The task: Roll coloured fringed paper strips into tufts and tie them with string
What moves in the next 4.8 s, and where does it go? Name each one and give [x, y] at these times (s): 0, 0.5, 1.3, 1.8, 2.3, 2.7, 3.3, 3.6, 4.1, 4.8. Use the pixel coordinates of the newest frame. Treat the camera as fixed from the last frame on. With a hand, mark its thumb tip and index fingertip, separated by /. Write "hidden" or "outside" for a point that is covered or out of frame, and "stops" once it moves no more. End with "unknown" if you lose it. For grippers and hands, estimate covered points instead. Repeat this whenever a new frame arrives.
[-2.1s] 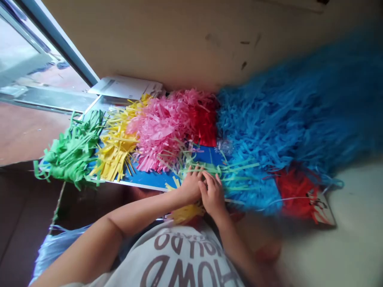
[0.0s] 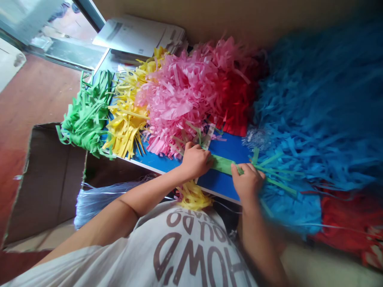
left hand: [211, 160]/[205, 161] [214, 167]/[211, 169] [208, 161]/[206, 162] [211, 157]/[202, 159] [211, 157]/[211, 155] [213, 160]/[209, 160] [206, 158]/[204, 158] [207, 155]/[203, 156] [212, 161]/[209, 161] [208, 159]/[211, 160]
right hand: [234, 164]/[236, 170] [236, 172]/[233, 169] [235, 168]/[232, 170] [234, 162]/[236, 167] [231, 163]/[230, 163] [227, 161]/[227, 163] [235, 165]/[234, 167] [234, 163]/[236, 168] [228, 164]/[225, 166] [233, 164]/[229, 166]

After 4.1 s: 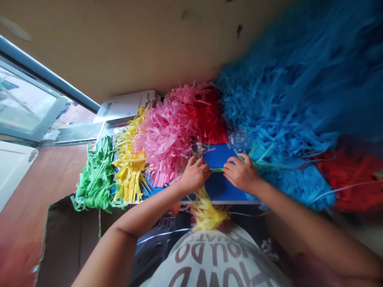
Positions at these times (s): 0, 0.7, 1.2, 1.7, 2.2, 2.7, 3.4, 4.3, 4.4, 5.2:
light green fringed paper strip: [217, 170] [218, 169] [220, 171] [225, 170] [217, 168] [231, 200] [213, 214] [197, 200] [202, 193] [216, 194]
left hand: [211, 172]/[210, 174] [208, 173]/[211, 172] [207, 172]/[206, 171] [214, 175]/[218, 173] [215, 168]/[216, 168] [222, 175]/[225, 172] [219, 189]/[224, 186] [204, 168]/[206, 171] [211, 174]/[213, 174] [222, 198]/[222, 194]
right hand: [225, 170]/[225, 172] [230, 168]/[228, 171] [234, 169]/[235, 171] [235, 168]/[236, 169] [221, 166]/[222, 171] [225, 181]/[222, 179] [222, 181]/[226, 173] [234, 152]/[234, 153] [227, 162]/[227, 159] [227, 189]/[227, 187]

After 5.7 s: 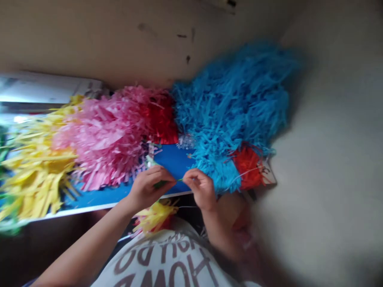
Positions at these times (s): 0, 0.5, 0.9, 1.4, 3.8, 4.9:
light green fringed paper strip: [162, 183] [173, 187] [177, 191] [175, 195] [146, 214] hidden
thin white string: [236, 178] [236, 178] [228, 184] [227, 190] [225, 216] [195, 213]
left hand: [176, 184]/[177, 184] [189, 181]/[190, 179] [192, 183]/[191, 183] [184, 175]/[180, 176] [185, 211]/[185, 212] unknown
right hand: [184, 180]/[183, 184] [195, 180]/[194, 180] [256, 147]/[255, 147] [261, 163]/[259, 163] unknown

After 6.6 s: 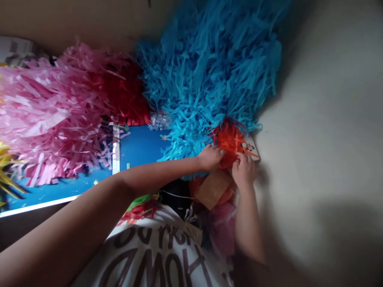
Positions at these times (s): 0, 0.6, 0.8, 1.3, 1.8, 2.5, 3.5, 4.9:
light green fringed paper strip: [142, 200] [142, 200] [142, 200] [142, 200] [142, 200] [142, 200] [98, 216] [123, 199]
orange fringed paper strip: [230, 145] [231, 148] [230, 144] [230, 142] [232, 142] [280, 148] [58, 161] [136, 156]
bunch of yellow, pink and red paper tufts: [141, 212] [141, 212] [141, 212] [141, 212] [141, 212] hidden [111, 224] [112, 215]
left hand: [220, 165]/[223, 154] [210, 165]/[214, 163] [211, 166]/[212, 165] [213, 170]/[217, 164] [215, 172]/[221, 165] [232, 176]/[231, 163] [49, 225]/[53, 212] [132, 167]/[139, 160]
right hand: [236, 159]/[234, 152] [229, 166]/[232, 173] [222, 157]/[224, 158] [227, 158]/[229, 156] [233, 156]/[232, 159] [311, 140]/[298, 136] [100, 171]/[84, 174] [174, 155]/[175, 153]

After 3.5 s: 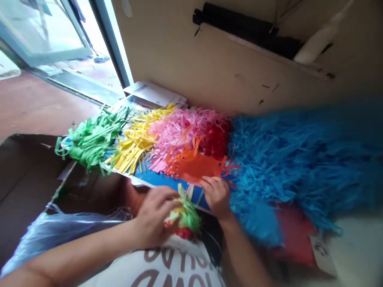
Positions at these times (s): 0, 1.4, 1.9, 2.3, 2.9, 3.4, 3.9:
orange fringed paper strip: [197, 167] [214, 183] [211, 178] [208, 177] [208, 176] [209, 176] [207, 173]
bunch of yellow, pink and red paper tufts: [178, 225] [176, 215] stops
left hand: [180, 203]/[184, 196] [205, 188]/[209, 184] [203, 178]/[203, 178] [199, 172]/[199, 170] [199, 170]/[197, 171] [202, 178]/[201, 180] [198, 172]/[197, 174]
right hand: [207, 184]/[199, 181] [249, 202]/[249, 200] [219, 187]/[216, 185] [217, 175]/[218, 181] [217, 173]/[218, 180] [213, 180]/[211, 178] [214, 179]/[213, 178]

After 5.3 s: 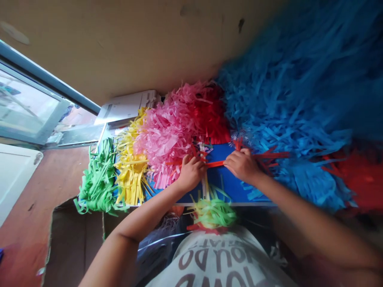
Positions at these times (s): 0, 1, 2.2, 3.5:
orange fringed paper strip: [215, 164] [218, 161] [218, 163] [210, 219]
left hand: [206, 166]/[207, 167] [214, 164]/[211, 165] [208, 164]/[208, 164] [210, 193]/[214, 188]
right hand: [225, 162]/[225, 164] [223, 159]/[226, 163] [230, 160]/[232, 163] [216, 185]/[219, 180]

